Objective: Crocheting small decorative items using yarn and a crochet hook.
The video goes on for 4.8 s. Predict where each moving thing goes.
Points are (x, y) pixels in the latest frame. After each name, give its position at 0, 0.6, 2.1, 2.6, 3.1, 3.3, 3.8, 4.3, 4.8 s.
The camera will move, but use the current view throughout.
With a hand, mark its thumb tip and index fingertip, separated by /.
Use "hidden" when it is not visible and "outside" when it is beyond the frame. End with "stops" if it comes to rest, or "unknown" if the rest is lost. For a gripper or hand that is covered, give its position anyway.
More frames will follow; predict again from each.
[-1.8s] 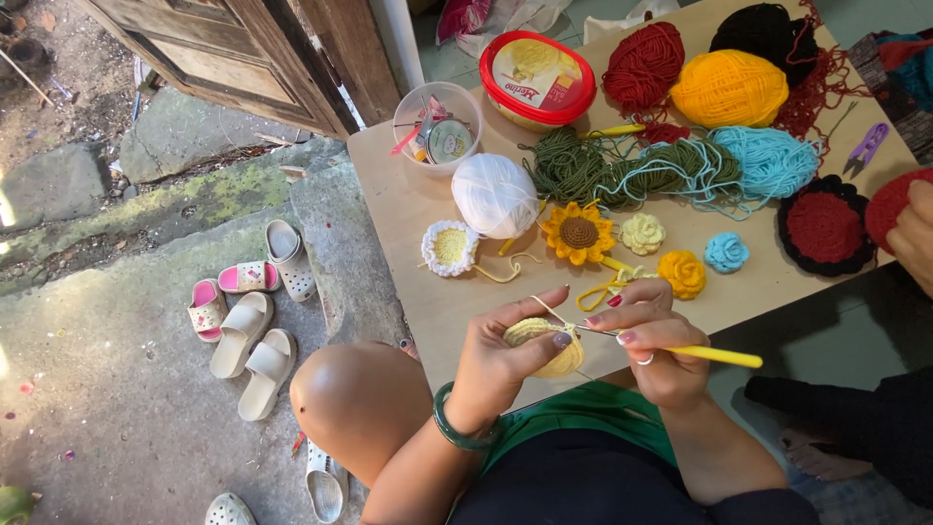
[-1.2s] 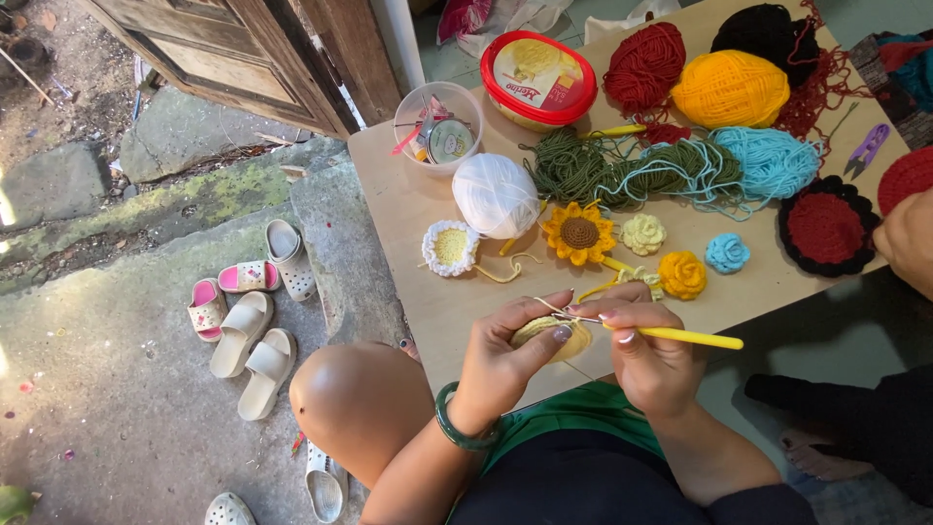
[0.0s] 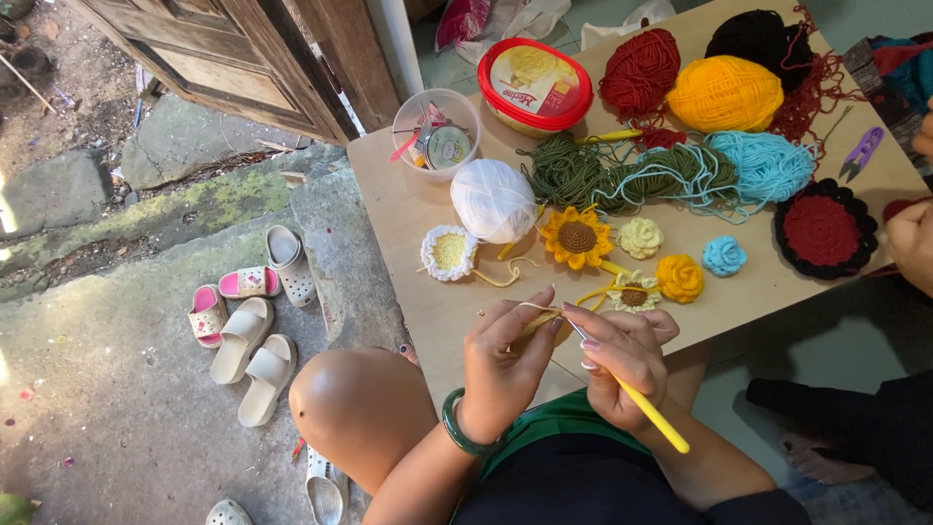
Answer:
yellow-handled crochet hook: (627, 386) (635, 370) (613, 398) (661, 358) (646, 347) (651, 338) (660, 348) (620, 389) (665, 327)
pale yellow crochet circle: (541, 328) (551, 356) (548, 356) (540, 351) (551, 348) (552, 343) (542, 336) (559, 352) (545, 347)
left hand: (553, 321)/(552, 307) (563, 345)/(568, 296) (572, 353)/(565, 295) (563, 347)/(552, 294) (575, 344)/(568, 303) (566, 338)/(567, 310) (555, 330)/(556, 301) (568, 339)/(560, 292) (547, 333)/(553, 295)
right hand: (585, 361)/(583, 352) (602, 358)/(575, 358) (582, 374)/(576, 380) (635, 356)/(615, 359) (622, 339)/(604, 340) (626, 332)/(607, 334) (618, 338)/(606, 338) (586, 363)/(578, 359) (641, 327)/(615, 331)

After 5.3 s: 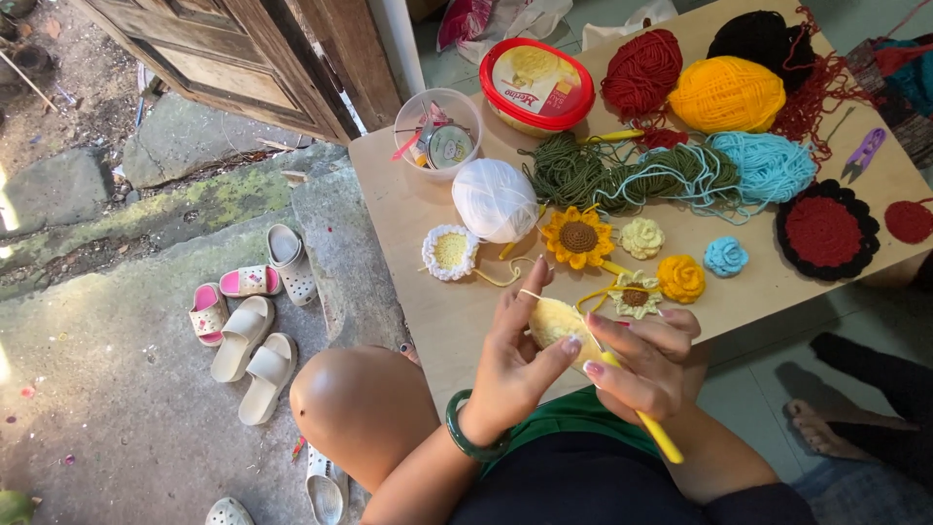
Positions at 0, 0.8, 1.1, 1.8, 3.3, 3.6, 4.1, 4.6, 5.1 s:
yellow-handled crochet hook: (633, 400) (628, 391) (644, 375) (669, 335) (654, 362) (640, 394) (640, 397) (674, 371) (654, 367)
pale yellow crochet circle: (561, 332) (556, 347) (555, 355) (549, 361) (553, 348) (550, 332) (574, 360) (554, 341) (563, 344)
left hand: (570, 341)/(534, 264) (570, 344)/(551, 290) (571, 347)/(552, 277) (567, 357)/(558, 293) (555, 331)/(559, 297) (559, 330)/(559, 315) (573, 353)/(570, 288) (562, 342)/(551, 287) (570, 337)/(562, 293)
right hand: (605, 365)/(592, 375) (609, 370)/(592, 370) (619, 372)/(601, 373) (647, 335)/(632, 342) (620, 352)/(611, 343) (615, 373)/(601, 361) (613, 370)/(604, 373) (641, 372)/(623, 361) (622, 356)/(614, 360)

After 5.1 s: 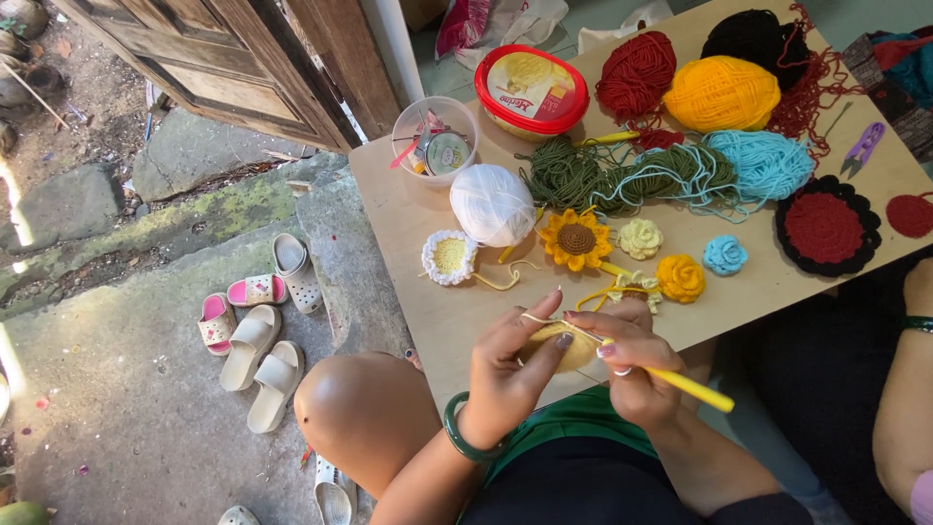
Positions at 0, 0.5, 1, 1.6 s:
yellow-handled crochet hook: (647, 367) (653, 362) (667, 354) (642, 326)
right hand: (616, 357)/(608, 361) (620, 357)/(610, 363) (634, 349)/(619, 358) (616, 330)/(605, 322)

